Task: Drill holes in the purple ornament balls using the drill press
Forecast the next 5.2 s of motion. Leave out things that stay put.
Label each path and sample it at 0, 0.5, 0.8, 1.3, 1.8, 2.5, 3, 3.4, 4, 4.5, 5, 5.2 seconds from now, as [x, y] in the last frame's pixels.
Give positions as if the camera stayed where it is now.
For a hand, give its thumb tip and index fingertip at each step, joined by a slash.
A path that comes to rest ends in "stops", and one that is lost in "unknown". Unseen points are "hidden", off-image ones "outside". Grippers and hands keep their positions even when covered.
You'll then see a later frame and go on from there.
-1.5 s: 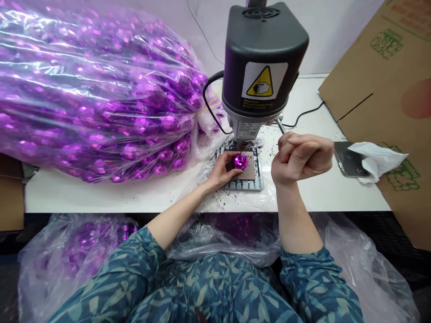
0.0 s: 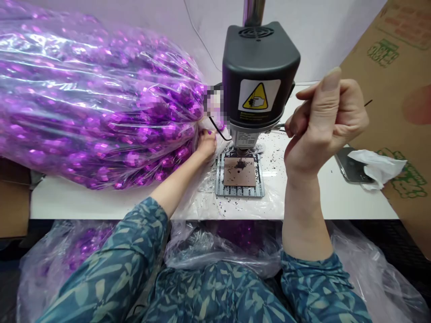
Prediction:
drill press feed lever: [283, 127] [281, 128] [282, 129] [282, 129] [281, 133] [279, 138] [282, 124] stops
purple faceted ornament ball: [209, 133] [227, 163] [234, 165] [241, 169] [241, 169] [240, 169] [233, 226] [236, 233] hidden hidden hidden hidden
purple faceted ornament ball: hidden hidden hidden hidden hidden hidden hidden hidden hidden [216, 147] [229, 165] [235, 167]
left hand: [215, 140]/[217, 134] [224, 160]/[221, 155] [233, 165]/[227, 158] [243, 174]/[237, 162] [243, 174]/[237, 161] [243, 174]/[238, 162] [239, 235]/[239, 215] [218, 154]/[221, 152] [226, 125]/[223, 124] [221, 152]/[216, 139] [226, 162]/[222, 157] [233, 165]/[227, 158]
right hand: [343, 68]/[298, 105] [344, 73]/[296, 105] [353, 77]/[298, 107] [361, 81]/[297, 107] [328, 114]/[292, 131] [304, 153]/[285, 150] [338, 49]/[296, 94] [342, 52]/[295, 94] [344, 55]/[298, 97] [344, 61]/[295, 99] [360, 65]/[298, 101] [347, 71]/[297, 98]

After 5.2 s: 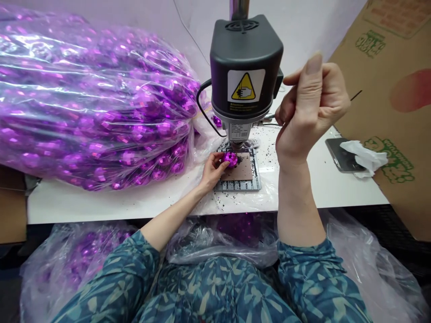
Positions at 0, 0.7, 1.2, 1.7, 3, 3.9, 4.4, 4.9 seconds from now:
purple faceted ornament ball: [230, 160] [238, 162] [236, 163] [236, 163] [225, 216] hidden hidden hidden
purple faceted ornament ball: [217, 120] [217, 120] [217, 120] [217, 120] [217, 120] [213, 146] [212, 159] [225, 165]
left hand: [230, 160]/[224, 154] [238, 168]/[232, 156] [239, 169]/[233, 156] [239, 169]/[233, 157] [214, 156]/[216, 155] unknown
right hand: [324, 57]/[285, 89] [319, 58]/[284, 89] [310, 87]/[280, 108] [300, 125]/[278, 128] [319, 44]/[285, 85] [319, 51]/[283, 89] [319, 55]/[283, 93] [327, 56]/[282, 91]

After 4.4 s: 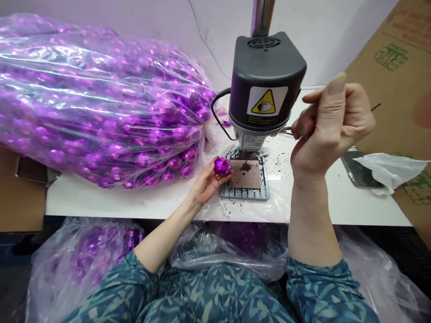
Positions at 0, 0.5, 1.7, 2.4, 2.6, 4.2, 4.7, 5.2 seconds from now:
drill press feed lever: [288, 129] [291, 132] [298, 138] [288, 138] [286, 139] [287, 127] [289, 122] [288, 126]
purple faceted ornament ball: [222, 167] [234, 173] [247, 172] [246, 171] [245, 172] hidden hidden hidden
left hand: [215, 162]/[219, 160] [230, 170]/[229, 163] [247, 179]/[241, 163] stops
right hand: [343, 77]/[301, 109] [353, 79]/[300, 107] [347, 84]/[302, 114] [322, 135]/[295, 142] [314, 144]/[290, 144] [342, 65]/[302, 100] [343, 70]/[302, 100] [343, 72]/[303, 103]

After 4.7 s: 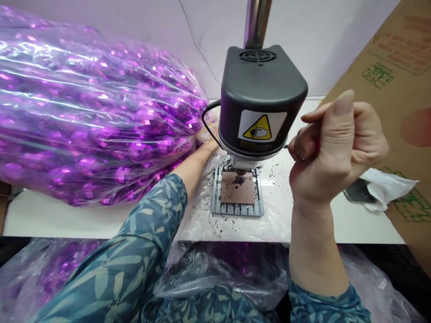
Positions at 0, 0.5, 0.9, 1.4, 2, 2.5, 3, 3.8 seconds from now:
drill press feed lever: [286, 146] [285, 151] [282, 152] [284, 156] [284, 158] [285, 157] [282, 161] [287, 153]
purple faceted ornament ball: hidden [210, 157] [214, 178] [228, 176] [235, 179] [238, 182] [238, 183] [234, 189]
right hand: [351, 95]/[301, 124] [350, 98]/[302, 127] [354, 99]/[301, 127] [368, 109]/[300, 129] [384, 112]/[300, 131] [369, 108]/[300, 131] [334, 160]/[294, 165] unknown

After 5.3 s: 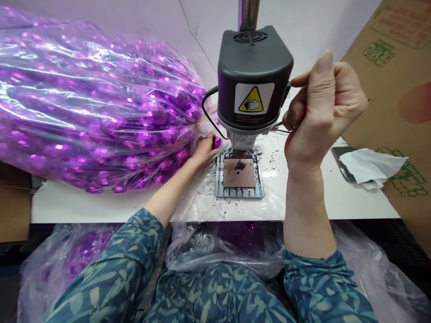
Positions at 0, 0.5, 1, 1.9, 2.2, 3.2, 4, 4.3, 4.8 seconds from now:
drill press feed lever: [279, 125] [278, 127] [280, 128] [276, 134] [276, 135] [277, 128] stops
purple faceted ornament ball: [215, 142] [228, 168] [236, 170] [240, 169] [240, 169] [237, 187] hidden hidden hidden
purple faceted ornament ball: hidden [202, 154] [202, 154] [202, 154] [202, 154] [202, 154] [206, 148] [229, 170] [236, 170]
left hand: [217, 149]/[216, 139] [229, 175]/[225, 160] [239, 177]/[237, 161] [243, 178]/[237, 162] [244, 178]/[237, 162] [244, 200]/[239, 183] [210, 156]/[212, 143] [226, 162]/[231, 160] [240, 171]/[236, 161]
right hand: [350, 37]/[293, 93] [345, 43]/[291, 92] [369, 58]/[293, 96] [320, 113]/[289, 133] [312, 133]/[285, 140] [330, 64]/[292, 100] [333, 71]/[291, 107] [335, 76]/[291, 108] [337, 81]/[291, 111]

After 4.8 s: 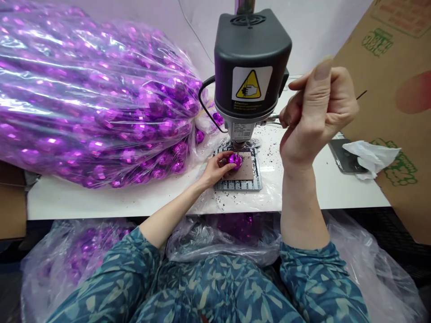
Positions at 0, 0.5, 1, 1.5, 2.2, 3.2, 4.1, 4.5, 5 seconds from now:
drill press feed lever: [277, 117] [276, 120] [275, 126] [277, 115] [276, 113] [278, 115] [277, 119] [276, 122] [276, 125]
purple faceted ornament ball: [199, 136] [199, 136] [199, 136] [199, 136] hidden [229, 160] [238, 161] stops
left hand: [238, 163]/[234, 153] [241, 166]/[237, 154] [241, 166]/[237, 154] [241, 169]/[232, 160] [204, 137]/[209, 134] [229, 157]/[226, 153] [241, 167]/[236, 154] stops
right hand: [338, 59]/[290, 96] [326, 82]/[289, 111] [303, 135]/[282, 135] [328, 41]/[291, 87] [331, 33]/[290, 82] [333, 49]/[289, 89] [326, 72]/[290, 104] [311, 120]/[285, 125] [301, 141]/[280, 138]

